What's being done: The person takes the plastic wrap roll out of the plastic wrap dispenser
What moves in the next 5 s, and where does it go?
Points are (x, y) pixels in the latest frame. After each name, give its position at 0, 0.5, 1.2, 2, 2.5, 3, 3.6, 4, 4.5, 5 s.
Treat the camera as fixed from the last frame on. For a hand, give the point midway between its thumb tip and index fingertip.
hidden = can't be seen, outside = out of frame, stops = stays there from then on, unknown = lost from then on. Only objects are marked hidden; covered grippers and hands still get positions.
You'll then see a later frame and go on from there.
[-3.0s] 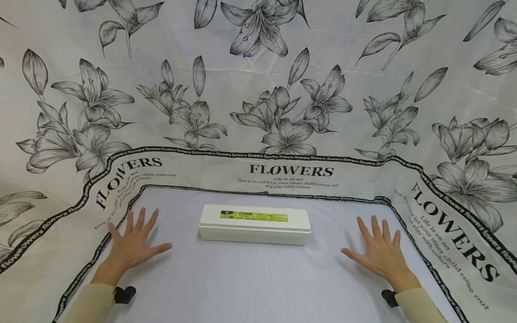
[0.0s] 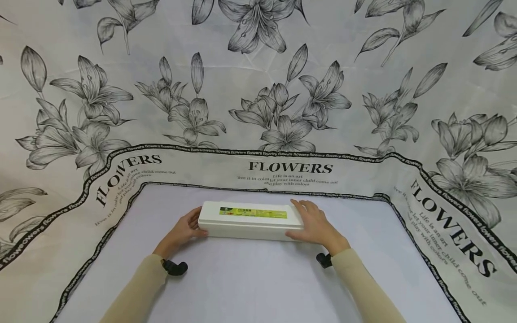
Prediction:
white dispenser lid with green label: (254, 214) (253, 214) (254, 214) (254, 211) (254, 210) (259, 206) (286, 209) (296, 216) (310, 218) (328, 218)
right hand: (296, 215) (290, 217) (289, 217) (290, 217) (290, 215) (295, 211) (325, 222) (335, 228) (348, 234) (366, 235)

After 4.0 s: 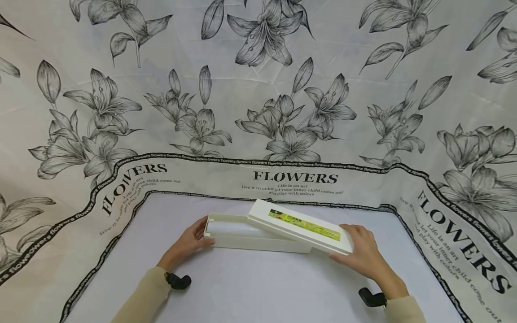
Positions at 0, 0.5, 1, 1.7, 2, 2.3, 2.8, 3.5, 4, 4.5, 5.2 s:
white dispenser lid with green label: (301, 226) (316, 228) (334, 228) (345, 232) (348, 234) (351, 235) (357, 237) (368, 240) (377, 241) stops
right hand: (341, 239) (355, 245) (373, 247) (386, 254) (388, 256) (390, 256) (397, 258) (405, 263) (414, 265) (419, 265) (419, 264)

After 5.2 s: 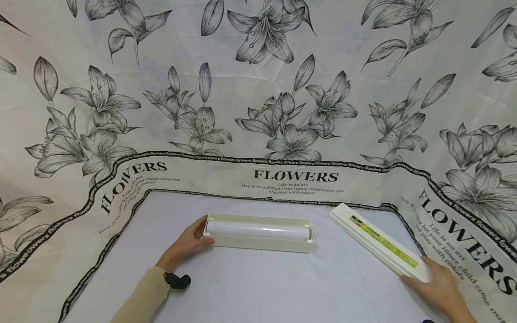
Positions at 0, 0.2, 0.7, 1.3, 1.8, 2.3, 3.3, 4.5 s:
right hand: (421, 264) (420, 265) (421, 265) (421, 266) (419, 257) (402, 247) (336, 226) (323, 232)

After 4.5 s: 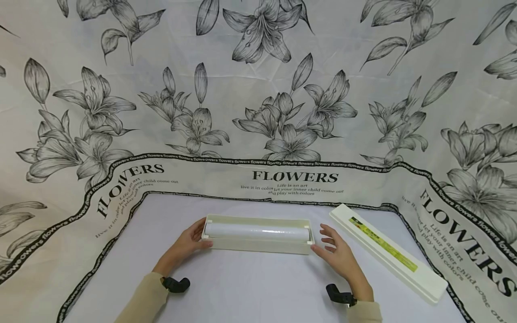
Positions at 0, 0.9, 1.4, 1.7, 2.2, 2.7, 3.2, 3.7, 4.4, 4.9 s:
right hand: (322, 234) (313, 230) (308, 229) (307, 230) (303, 231) (299, 231) (299, 232) (298, 231) (298, 233) (298, 235)

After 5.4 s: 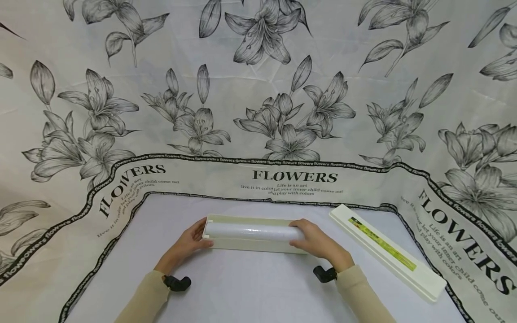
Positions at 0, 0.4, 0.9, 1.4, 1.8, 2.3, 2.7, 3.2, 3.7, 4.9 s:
plastic wrap roll: (258, 231) (262, 231) (272, 230) (299, 219) (322, 223) (341, 234) (351, 243) (355, 245) (361, 246) (360, 246)
right hand: (297, 234) (301, 232) (312, 233) (339, 232) (361, 240) (378, 252) (388, 261) (392, 267) (399, 270) (397, 271)

